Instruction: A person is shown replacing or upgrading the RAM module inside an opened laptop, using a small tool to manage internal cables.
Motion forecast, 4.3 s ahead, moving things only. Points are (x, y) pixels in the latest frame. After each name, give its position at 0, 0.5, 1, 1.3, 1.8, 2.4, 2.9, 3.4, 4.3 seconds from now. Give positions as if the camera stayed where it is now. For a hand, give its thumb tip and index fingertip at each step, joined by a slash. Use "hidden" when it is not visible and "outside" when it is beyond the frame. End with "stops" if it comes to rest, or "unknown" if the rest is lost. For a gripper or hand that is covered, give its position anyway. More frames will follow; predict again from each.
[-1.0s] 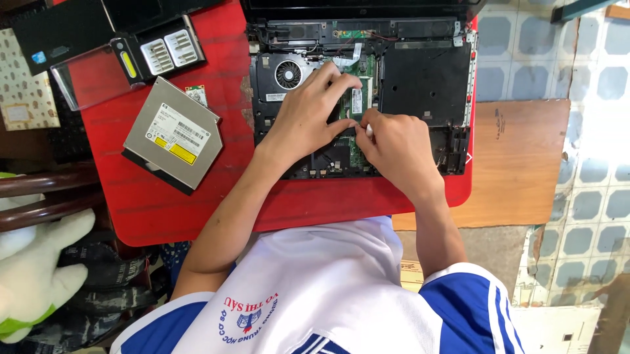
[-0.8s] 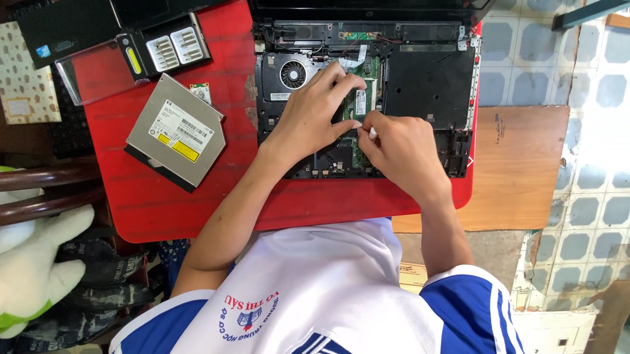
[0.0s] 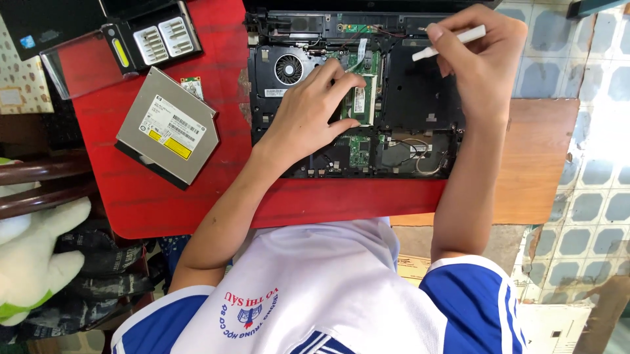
small white screwdriver: (449, 43) (448, 40) (446, 37) (447, 37) (430, 45) (431, 48) (419, 57) (406, 66) (381, 82)
left hand: (357, 125)/(357, 86) (359, 125)/(354, 84) (358, 123)/(353, 79) (353, 120)/(349, 74) (342, 111)/(361, 61) (354, 115)/(354, 91) (352, 116)/(353, 49) (362, 104)/(345, 70) (346, 83)/(343, 86)
right hand: (430, 26)/(433, 39) (430, 20)/(433, 33) (431, 19)/(432, 32) (430, 17)/(433, 32) (422, 18)/(443, 48) (412, 31)/(416, 43) (404, 46)/(414, 58) unknown

